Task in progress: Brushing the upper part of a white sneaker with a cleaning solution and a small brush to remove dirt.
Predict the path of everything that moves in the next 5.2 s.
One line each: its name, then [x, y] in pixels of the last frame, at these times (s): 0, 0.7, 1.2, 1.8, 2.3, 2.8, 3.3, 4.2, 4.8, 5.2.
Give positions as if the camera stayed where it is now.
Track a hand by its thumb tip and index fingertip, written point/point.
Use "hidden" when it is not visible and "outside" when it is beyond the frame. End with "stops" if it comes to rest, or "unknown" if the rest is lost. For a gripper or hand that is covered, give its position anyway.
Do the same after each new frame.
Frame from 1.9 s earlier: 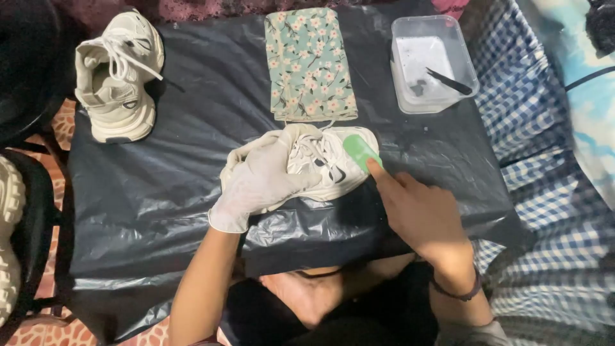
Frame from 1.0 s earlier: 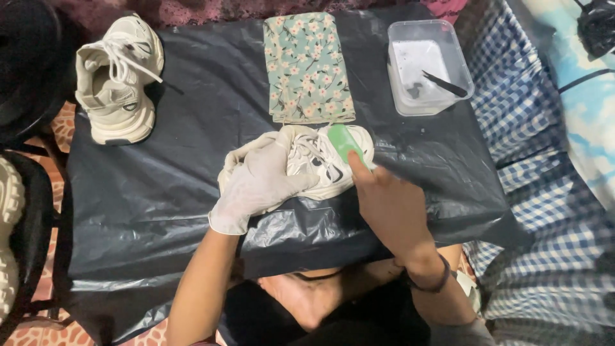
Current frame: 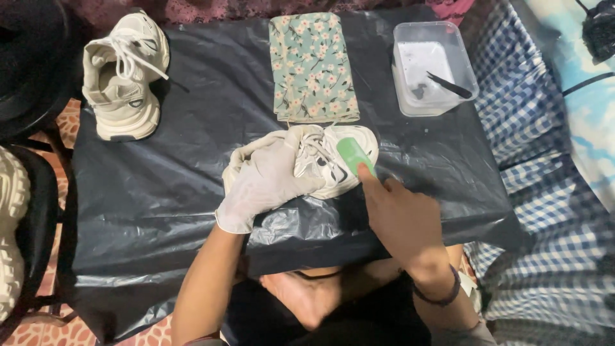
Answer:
small green brush: [359, 162] [370, 151] [385, 145] [389, 143] [381, 132] [384, 129] [388, 136] [353, 130] [359, 153] [347, 128]
right hand: [376, 189]/[357, 165] [379, 172]/[372, 154] [394, 163]/[390, 145] [396, 158]/[389, 144] [389, 146]/[381, 133] [396, 144]/[386, 132] [397, 149]/[396, 148] [361, 152]/[352, 134] [372, 180]/[359, 157] [362, 149]/[346, 128]

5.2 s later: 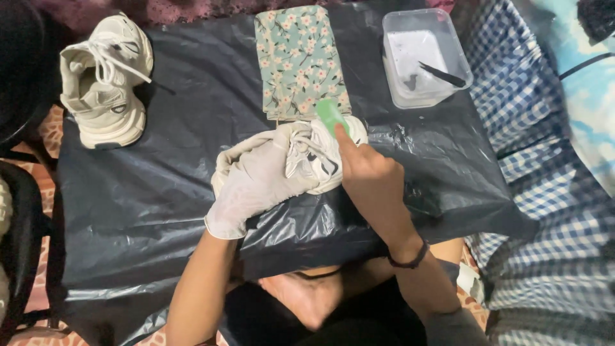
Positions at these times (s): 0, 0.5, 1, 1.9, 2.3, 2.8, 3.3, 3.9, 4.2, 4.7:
small green brush: [336, 123] [339, 128] [347, 138] [351, 148] [349, 134] [361, 160] [354, 159] [358, 165] [356, 119] [360, 124]
right hand: [352, 144]/[335, 123] [353, 153]/[339, 130] [357, 161]/[348, 141] [364, 172]/[353, 150] [364, 152]/[352, 143] [376, 191]/[365, 176] [370, 187]/[356, 170] [382, 197]/[356, 169] [367, 140]/[358, 123] [371, 145]/[364, 124]

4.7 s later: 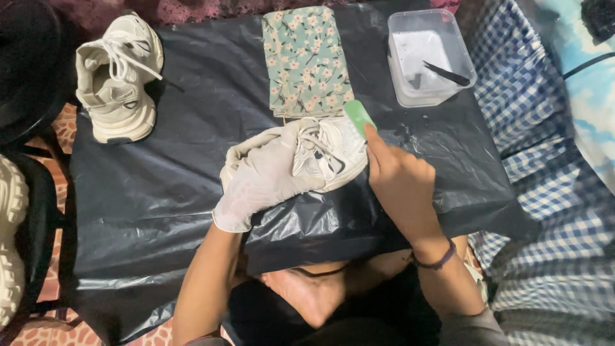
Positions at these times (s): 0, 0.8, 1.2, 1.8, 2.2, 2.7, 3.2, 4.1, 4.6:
small green brush: [364, 123] [361, 131] [356, 147] [340, 121] [335, 114] [327, 115] [344, 126] [358, 133] [362, 122]
left hand: [320, 188]/[304, 126] [317, 147]/[303, 120] [322, 147]/[305, 114] [332, 155]/[303, 133] [331, 154]/[302, 138] [334, 151]/[302, 143] [333, 160]/[301, 144] [337, 161]/[301, 145] [333, 159]/[297, 151]
right hand: [375, 144]/[368, 123] [379, 149]/[368, 128] [369, 160]/[359, 146] [348, 138]/[339, 125] [343, 132]/[334, 123] [338, 131]/[330, 121] [357, 137]/[348, 126] [371, 146]/[359, 136] [384, 131]/[376, 130]

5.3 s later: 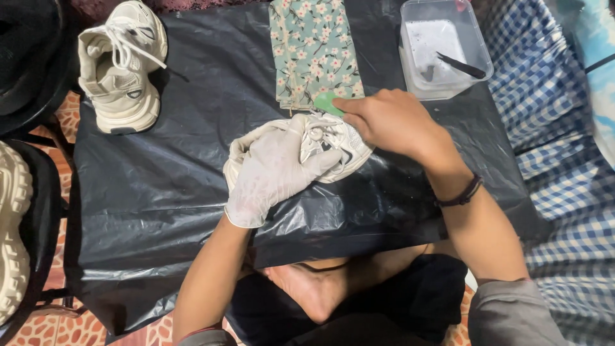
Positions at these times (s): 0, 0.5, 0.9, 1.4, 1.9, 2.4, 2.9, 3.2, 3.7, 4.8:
small green brush: [335, 105] [339, 103] [372, 124] [362, 146] [356, 155] [357, 154] [357, 152] [373, 107] [366, 131] [342, 147]
left hand: [347, 157]/[309, 137] [347, 156]/[309, 131] [335, 144]/[305, 125] [328, 137]/[304, 118] [319, 133]/[299, 120] [319, 132]/[301, 123] [326, 136]/[298, 111] [336, 145]/[299, 110] [340, 152]/[301, 113] [323, 151]/[298, 128]
right hand: [349, 118]/[339, 110] [350, 118]/[338, 105] [386, 139]/[377, 124] [371, 165]/[363, 144] [364, 177]/[358, 152] [365, 179]/[357, 152] [367, 174]/[358, 152] [376, 124]/[373, 105] [373, 148]/[368, 125] [350, 167]/[339, 141]

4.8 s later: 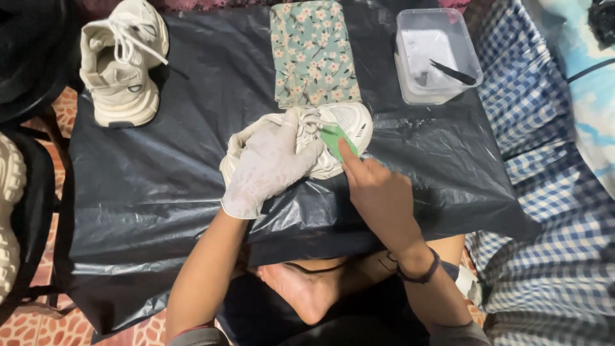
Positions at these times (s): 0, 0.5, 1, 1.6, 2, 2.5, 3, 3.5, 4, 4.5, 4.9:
small green brush: [341, 145] [339, 149] [342, 152] [468, 58] [452, 69] [458, 61] [484, 27] [474, 43] [477, 44] [475, 44] [476, 31]
white sneaker: [298, 145] [301, 145] [298, 145] [302, 140] [309, 137] [309, 133] [308, 135] [310, 136] [309, 135] [311, 137] [308, 143]
left hand: [323, 147]/[300, 124] [316, 145]/[300, 129] [318, 143]/[300, 130] [313, 141]/[304, 119] [318, 142]/[310, 117] [317, 143]/[306, 120] [316, 142]/[304, 118] [320, 140]/[305, 119] [320, 141]/[302, 118] [324, 137]/[308, 121] [320, 135]/[310, 115]
right hand: [348, 165]/[339, 140] [347, 171]/[333, 149] [353, 172]/[341, 152] [483, 89]/[489, 56] [471, 78]/[466, 65] [474, 66]/[478, 53] [489, 24]/[502, 18] [497, 14]/[496, 8] [508, 11]/[505, 8] [499, 12]/[487, 20] [510, 10]/[505, 13]

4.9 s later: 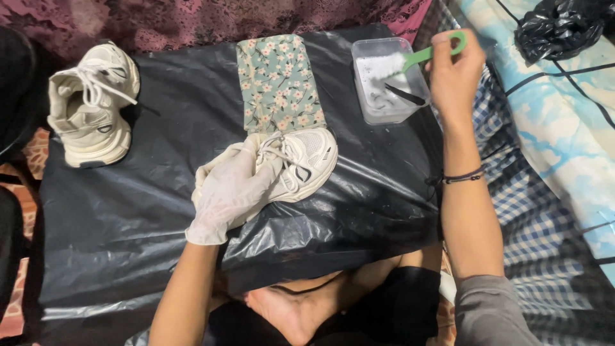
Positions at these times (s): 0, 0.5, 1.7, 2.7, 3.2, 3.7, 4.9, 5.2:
small green brush: [413, 59] [407, 105] [309, 183] [308, 182] [304, 179] [298, 180] [316, 177] [314, 189]
white sneaker: [267, 170] [261, 176] [258, 179] [261, 178] [260, 180] [263, 176] stops
left hand: [276, 162]/[268, 143] [272, 163]/[266, 139] [273, 168]/[257, 140] [265, 170]/[262, 157] [264, 168]/[263, 157] [270, 165]/[270, 155] [264, 178]/[268, 169] [266, 173]/[268, 170]
right hand: [439, 40]/[435, 42] [412, 129]/[411, 113] [323, 203]/[311, 179] [323, 195]/[306, 178] [325, 192]/[300, 177] [312, 198]/[295, 175] [322, 201]/[319, 166] [322, 214]/[319, 180]

